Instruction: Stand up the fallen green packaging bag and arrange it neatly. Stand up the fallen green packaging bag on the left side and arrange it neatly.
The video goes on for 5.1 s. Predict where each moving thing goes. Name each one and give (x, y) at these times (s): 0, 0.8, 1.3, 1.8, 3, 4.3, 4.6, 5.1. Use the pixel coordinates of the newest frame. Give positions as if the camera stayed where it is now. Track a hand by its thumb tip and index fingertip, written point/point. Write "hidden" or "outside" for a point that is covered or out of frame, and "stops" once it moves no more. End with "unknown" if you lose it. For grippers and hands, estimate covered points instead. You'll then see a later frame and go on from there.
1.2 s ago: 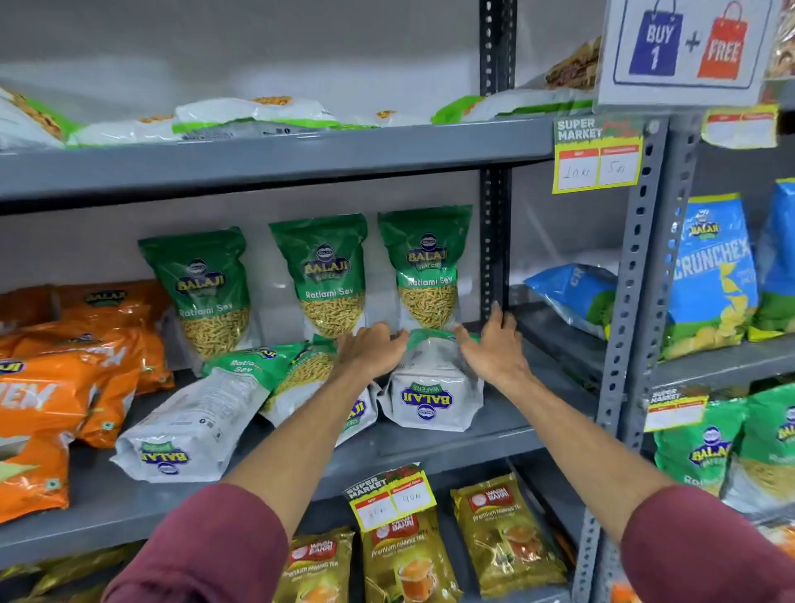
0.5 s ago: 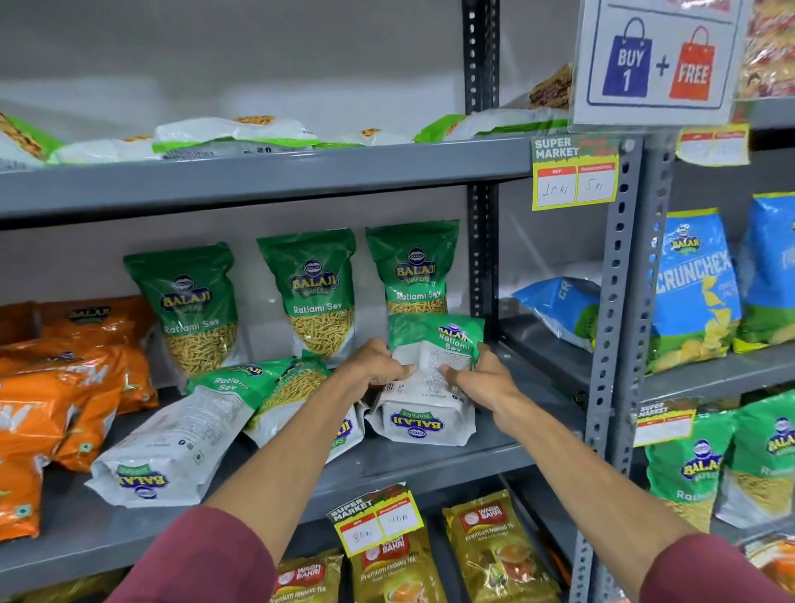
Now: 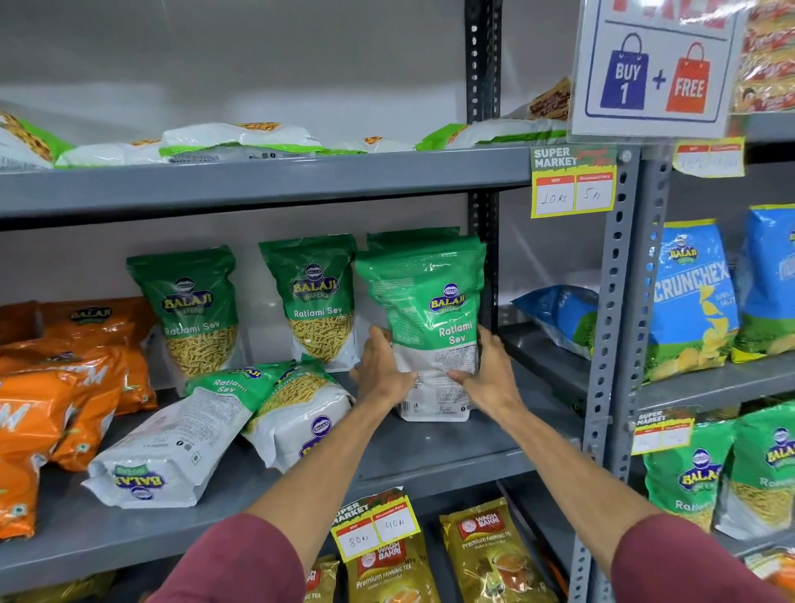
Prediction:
green Balaji Ratlami Sev bag: (429, 328) (423, 324) (437, 323) (441, 322) (481, 333) stops
green Balaji Ratlami Sev bag: (184, 435) (184, 435) (184, 435) (184, 435) (184, 435) (175, 358) (174, 361) (136, 364)
left hand: (414, 377)/(381, 336) (412, 339)/(407, 352) (388, 357)/(390, 357) (397, 369)/(401, 370) (384, 352)/(387, 343) (174, 403)/(145, 364) (172, 406)/(126, 368) (139, 405)/(110, 390)
right hand: (445, 377)/(473, 324) (403, 426)/(406, 379) (468, 353)/(472, 351) (478, 355)/(472, 356) (406, 398)/(404, 364) (180, 444)/(218, 359) (184, 443)/(216, 378) (142, 469)/(164, 409)

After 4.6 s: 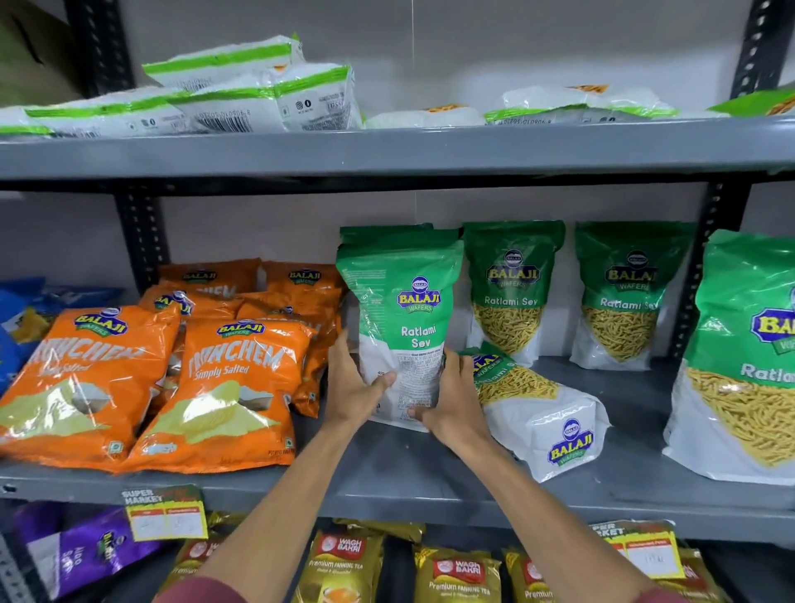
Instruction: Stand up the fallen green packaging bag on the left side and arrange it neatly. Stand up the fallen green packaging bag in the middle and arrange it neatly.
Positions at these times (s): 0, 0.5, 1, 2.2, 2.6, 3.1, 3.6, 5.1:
green Balaji Ratlami Sev bag: (401, 333) (390, 332) (389, 329) (385, 347) stops
green Balaji Ratlami Sev bag: (534, 412) (534, 412) (534, 412) (534, 412) (534, 412) (531, 409) (527, 324) (552, 346)
left hand: (394, 375)/(355, 332) (403, 372)/(362, 352) (337, 343)/(356, 348) (330, 358)/(349, 364) (469, 380)/(472, 376) (520, 400)/(492, 396) (514, 393)/(475, 338) (532, 415)/(498, 365)
right hand: (405, 414)/(433, 356) (387, 432)/(403, 378) (402, 385)/(435, 340) (405, 426)/(427, 383) (506, 338)/(520, 318) (529, 375)/(543, 385) (532, 378)/(568, 331) (567, 419)/(577, 387)

